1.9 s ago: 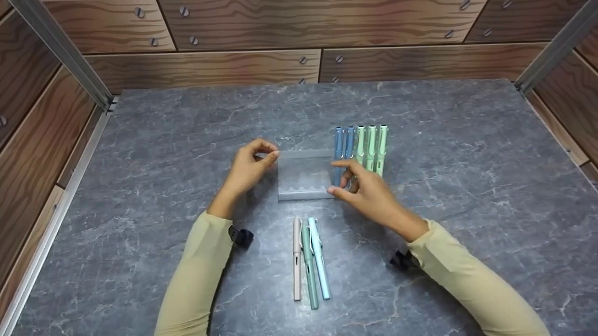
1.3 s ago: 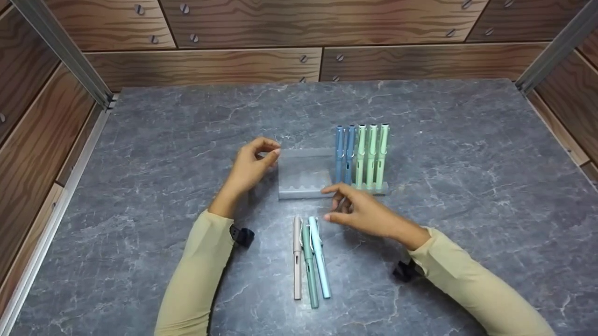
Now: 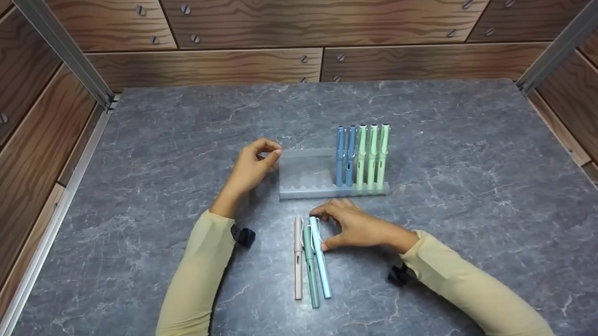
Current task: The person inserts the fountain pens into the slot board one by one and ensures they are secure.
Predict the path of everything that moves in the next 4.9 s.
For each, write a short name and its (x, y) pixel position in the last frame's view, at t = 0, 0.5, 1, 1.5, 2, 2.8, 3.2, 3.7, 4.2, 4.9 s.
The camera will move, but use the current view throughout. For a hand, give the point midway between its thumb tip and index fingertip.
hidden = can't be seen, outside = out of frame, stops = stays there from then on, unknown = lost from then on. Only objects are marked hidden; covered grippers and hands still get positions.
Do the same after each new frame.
light blue fountain pen: (320, 257) (321, 256) (321, 255) (323, 247) (325, 238) (325, 234) (329, 228) (332, 220) (336, 206) (335, 188)
right hand: (323, 233) (325, 234) (326, 232) (328, 225) (332, 215) (334, 212) (337, 208) (340, 200) (344, 188) (344, 173)

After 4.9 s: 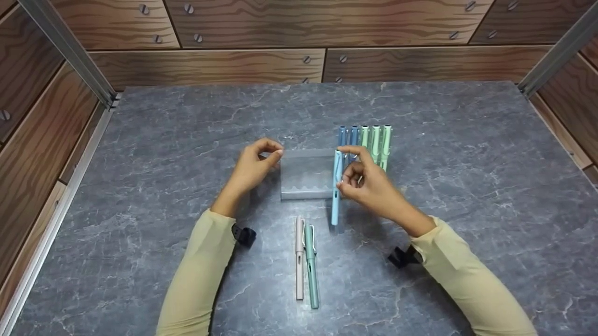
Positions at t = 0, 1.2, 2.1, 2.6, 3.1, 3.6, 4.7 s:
light blue fountain pen: (336, 189) (337, 165) (335, 159) (333, 161) stops
right hand: (346, 173) (348, 153) (346, 148) (343, 151) (343, 152) (342, 149) (341, 148)

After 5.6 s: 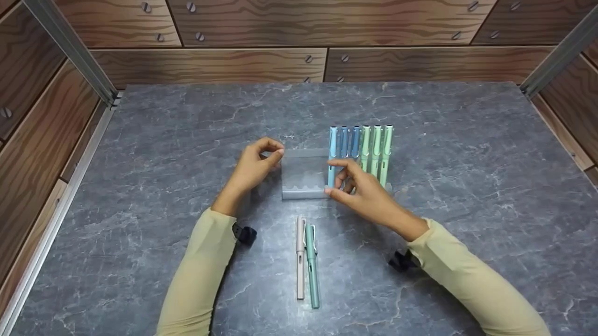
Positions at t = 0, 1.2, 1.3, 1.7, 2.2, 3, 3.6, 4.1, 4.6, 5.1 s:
teal green fountain pen: (313, 266) (313, 266) (313, 266) (313, 265) (313, 265) (316, 262) (321, 252) (326, 249) (325, 248) (329, 242)
right hand: (333, 183) (322, 238) (322, 240) (320, 241) (320, 242) (323, 237) (330, 228) (334, 227) (336, 225) (338, 219)

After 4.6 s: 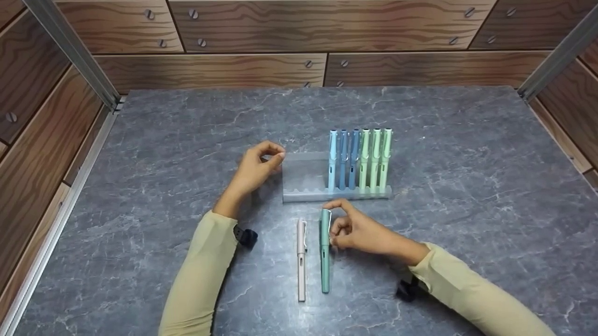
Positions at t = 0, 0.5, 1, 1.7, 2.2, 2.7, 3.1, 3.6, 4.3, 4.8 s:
teal green fountain pen: (325, 250) (330, 245) (335, 236) (340, 223) (338, 206) (338, 195) (338, 186) (336, 178) (336, 172) (334, 165)
right hand: (336, 228) (338, 221) (342, 214) (349, 203) (350, 189) (348, 179) (347, 170) (346, 163) (346, 157) (345, 151)

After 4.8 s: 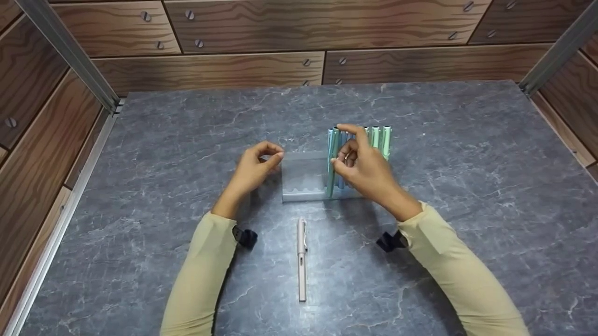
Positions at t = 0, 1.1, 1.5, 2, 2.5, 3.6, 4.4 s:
teal green fountain pen: (333, 164) (324, 160) stops
right hand: (344, 149) (333, 148) (332, 149) (330, 151) (330, 151) (328, 149) (326, 165)

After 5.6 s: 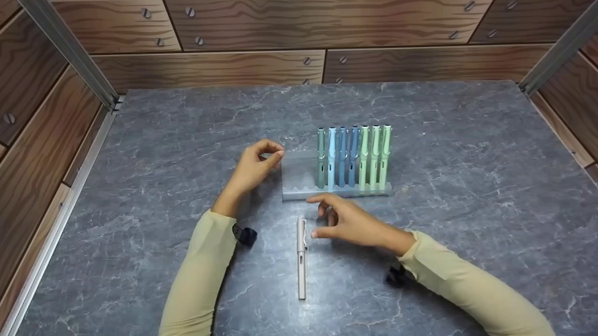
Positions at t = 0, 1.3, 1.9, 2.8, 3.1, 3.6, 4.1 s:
pale pinkish-beige fountain pen: (302, 258) (301, 258) (300, 258) (307, 241) (310, 238) stops
right hand: (317, 220) (312, 236) (310, 237) (316, 220) (319, 218) stops

